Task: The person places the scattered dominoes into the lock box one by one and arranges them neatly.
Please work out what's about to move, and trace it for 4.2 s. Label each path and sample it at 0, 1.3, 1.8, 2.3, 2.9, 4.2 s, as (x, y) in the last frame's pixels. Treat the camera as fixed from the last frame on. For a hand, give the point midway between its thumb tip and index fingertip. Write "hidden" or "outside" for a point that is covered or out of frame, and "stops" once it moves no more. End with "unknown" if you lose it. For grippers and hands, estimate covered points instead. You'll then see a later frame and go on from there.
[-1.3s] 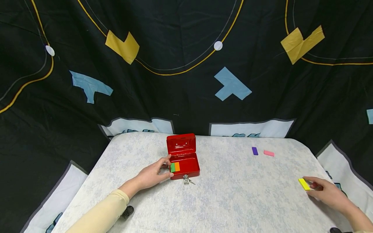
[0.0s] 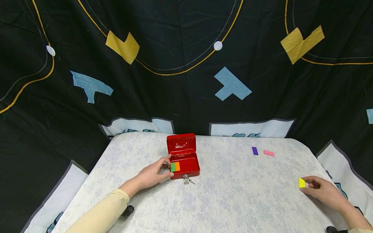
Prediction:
yellow domino: (302, 183) (302, 184) (302, 184) (302, 184) (298, 180) (277, 172)
right hand: (294, 182) (296, 183) (296, 183) (296, 184) (293, 180) (271, 172)

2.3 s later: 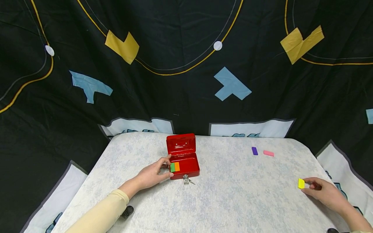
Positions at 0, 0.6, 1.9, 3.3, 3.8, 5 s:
yellow domino: (301, 184) (298, 181) (276, 172) (247, 168) (237, 164) (214, 158)
right hand: (295, 184) (292, 180) (271, 172) (243, 168) (233, 165) (211, 159)

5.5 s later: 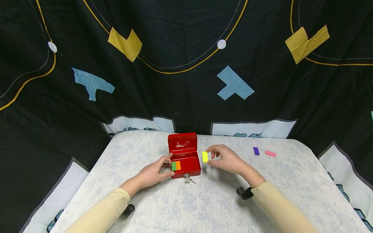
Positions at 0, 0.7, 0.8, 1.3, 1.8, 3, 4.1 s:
yellow domino: (205, 157) (192, 158) (191, 158) (186, 160) (184, 162) (183, 165) (182, 165)
right hand: (203, 157) (189, 158) (188, 158) (183, 160) (181, 161) (180, 164) (180, 164)

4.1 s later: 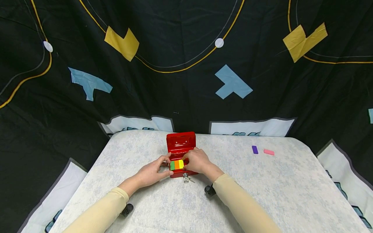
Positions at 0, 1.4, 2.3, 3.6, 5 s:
right hand: (179, 164) (177, 160) (192, 153) (224, 151) (248, 155)

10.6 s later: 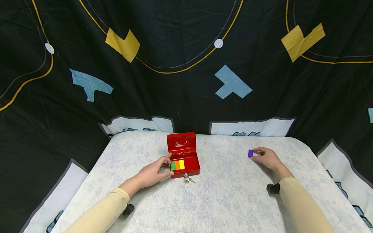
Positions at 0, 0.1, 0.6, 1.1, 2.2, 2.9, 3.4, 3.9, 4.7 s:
purple domino: (251, 153) (251, 153) (251, 154) (247, 152) (231, 152) (225, 154) (221, 156) (218, 157) (212, 160)
right hand: (247, 154) (247, 154) (247, 154) (243, 152) (227, 153) (222, 155) (218, 156) (214, 158) (209, 160)

